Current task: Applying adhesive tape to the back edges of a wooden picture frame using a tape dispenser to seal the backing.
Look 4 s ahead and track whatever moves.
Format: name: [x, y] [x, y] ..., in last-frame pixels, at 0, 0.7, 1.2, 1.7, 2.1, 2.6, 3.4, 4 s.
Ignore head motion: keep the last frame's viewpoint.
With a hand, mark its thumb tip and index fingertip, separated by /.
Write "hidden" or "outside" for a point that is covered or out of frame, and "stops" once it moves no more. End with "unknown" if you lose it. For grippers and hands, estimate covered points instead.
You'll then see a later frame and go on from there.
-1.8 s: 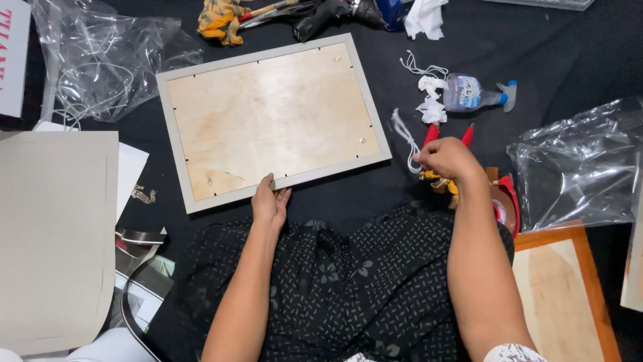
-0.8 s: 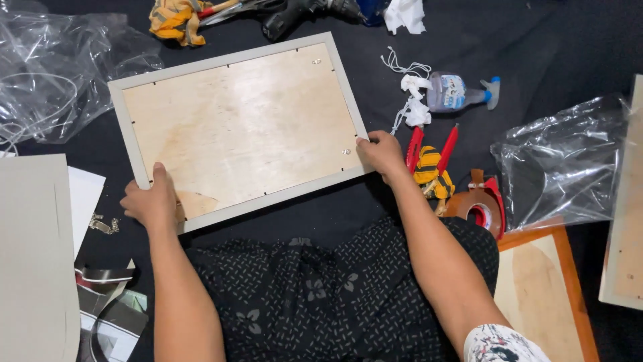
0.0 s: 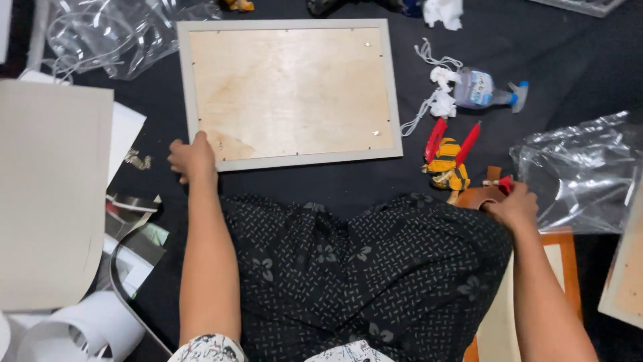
red tape dispenser with brown tape roll: [484, 197] [567, 201] [456, 140] [402, 147] [351, 154] [327, 157] [261, 165] [206, 139]
left hand: [201, 135]/[179, 141] [196, 148]/[196, 144] [207, 138]/[189, 146] [194, 131]/[187, 138] [308, 145]/[308, 151] [310, 155]/[306, 155] [219, 163]/[219, 164] [187, 151]/[187, 151]
right hand: [485, 203]/[513, 186] [568, 203]/[590, 190] [455, 143]/[455, 130] [411, 154]/[411, 147] [371, 171]/[369, 138] [354, 181]/[349, 146] [309, 193]/[284, 160] [274, 166]/[253, 149]

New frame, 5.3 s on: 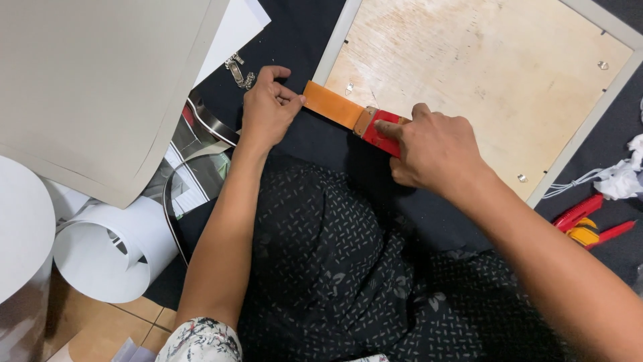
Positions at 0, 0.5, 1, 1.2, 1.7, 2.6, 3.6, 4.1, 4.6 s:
left hand: [304, 97]/[290, 75] [303, 98]/[291, 76] [301, 99]/[289, 76] [301, 98]/[289, 76] [301, 98]/[289, 78] [300, 98]/[288, 78] [301, 99]/[289, 79] [282, 95]/[273, 86] [333, 145]/[319, 83]

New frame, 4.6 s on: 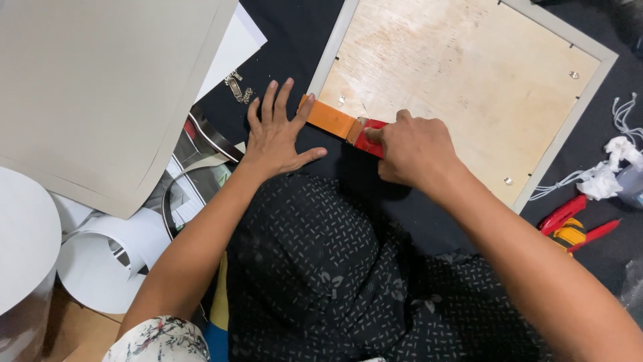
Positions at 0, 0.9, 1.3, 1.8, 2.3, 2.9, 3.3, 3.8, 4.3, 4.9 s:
grey picture frame with plywood backing: [461, 75] [461, 75] [461, 75] [458, 81] [450, 83] stops
red tape dispenser with brown tape roll: [377, 139] [376, 138] [404, 144] [404, 144] [404, 144] [369, 134] [478, 205] [540, 237] [533, 233] [531, 230]
left hand: [328, 153]/[313, 95] [310, 154]/[297, 132] [331, 163]/[331, 103] [331, 150]/[329, 97] [331, 160]/[331, 102] [333, 152]/[336, 101] [330, 153]/[323, 93] [327, 153]/[324, 94] stops
right hand: [388, 161]/[374, 137] [389, 162]/[376, 139] [384, 160]/[396, 91] [526, 180]/[520, 193] [412, 155]/[452, 95] [378, 157]/[363, 132] [495, 235]/[474, 194] [547, 263]/[533, 227] [543, 257]/[525, 225] [537, 255]/[520, 221]

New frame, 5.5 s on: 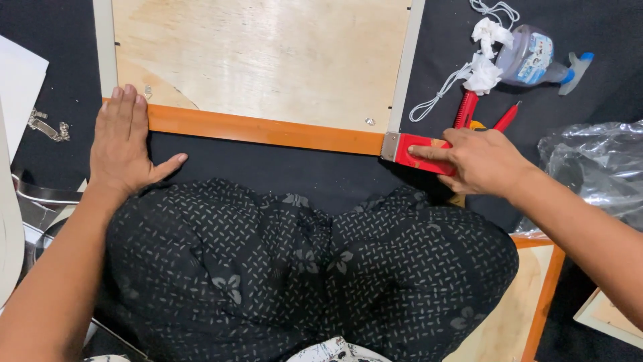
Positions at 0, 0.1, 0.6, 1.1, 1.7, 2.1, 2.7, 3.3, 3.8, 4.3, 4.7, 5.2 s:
red tape dispenser with brown tape roll: [427, 154] [426, 154] [421, 156] [427, 156] [430, 155] [431, 155] [433, 155] [436, 156] [432, 156] [411, 163] [435, 173] [515, 92]
left hand: [183, 157]/[141, 96] [182, 157]/[141, 96] [180, 159]/[140, 95] [296, 178]/[241, 116] [404, 195]/[381, 131] [404, 199]/[383, 132] [412, 205]/[403, 135] [415, 209]/[408, 136] [415, 210]/[399, 134] [414, 210]/[394, 134] [413, 211]/[393, 134] [397, 143]/[375, 108]
right hand: [439, 175]/[411, 149] [438, 176]/[412, 149] [434, 176]/[409, 148] [438, 179]/[414, 151] [440, 177]/[414, 148] [443, 178]/[415, 149] [449, 175]/[421, 149] [451, 177]/[426, 151] [446, 176]/[424, 152] [425, 168]/[423, 157] [420, 170]/[424, 155] [511, 83]/[566, 42]

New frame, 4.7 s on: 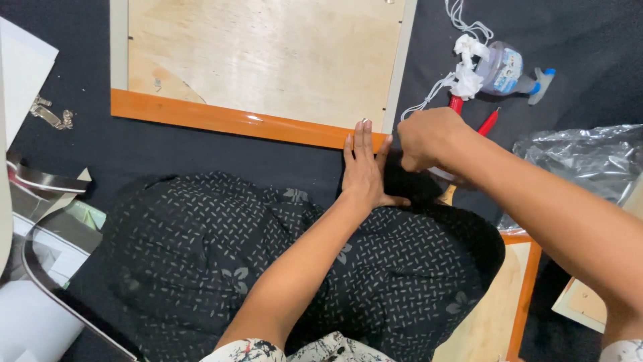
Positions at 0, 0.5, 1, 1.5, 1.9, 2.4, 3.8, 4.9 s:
grey picture frame with plywood backing: [261, 36] [261, 36] [261, 36] [261, 36] [261, 36] [261, 36] [251, 38] [277, 34]
red tape dispenser with brown tape roll: [432, 161] [474, 77] [488, 88] [495, 86] [499, 84] [512, 82] [558, 19] [531, 28]
crumpled white tissue: [466, 81] [466, 81] [466, 81] [466, 81] [466, 81] [466, 81] [466, 81] [426, 111]
left hand: [407, 206]/[388, 135] [391, 143]/[372, 109] [396, 140]/[378, 116] [267, 122]/[202, 110] [397, 184]/[375, 133] [288, 125]/[231, 100] [148, 70]/[98, 87] [114, 98]/[104, 81]
right hand: [415, 165]/[417, 152] [495, 82]/[538, 49] [517, 91]/[544, 73] [518, 94]/[548, 74] [528, 94]/[551, 77] [538, 94]/[560, 73] [545, 58]/[562, 13] [436, 116]/[429, 104]

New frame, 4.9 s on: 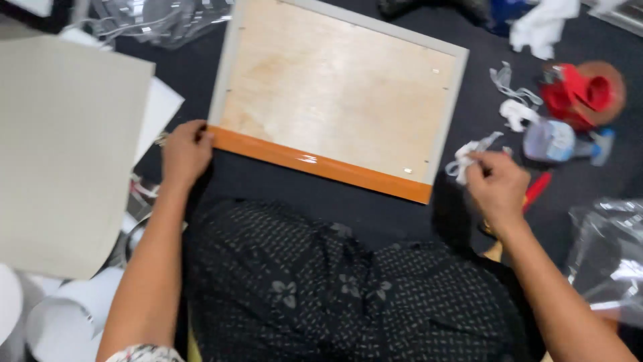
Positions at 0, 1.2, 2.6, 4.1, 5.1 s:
grey picture frame with plywood backing: [338, 95] [338, 95] [338, 95] [338, 95] [363, 69]
crumpled white tissue: [466, 161] [388, 173] [304, 168] [449, 221] [449, 221]
left hand: [209, 135]/[204, 122] [199, 139]/[210, 124] [206, 138]/[209, 127] [269, 148]/[222, 104] [328, 172]/[321, 183]
right hand: [477, 165]/[470, 155] [378, 221]/[395, 183] [268, 193]/[305, 171] [406, 113]/[410, 109] outside

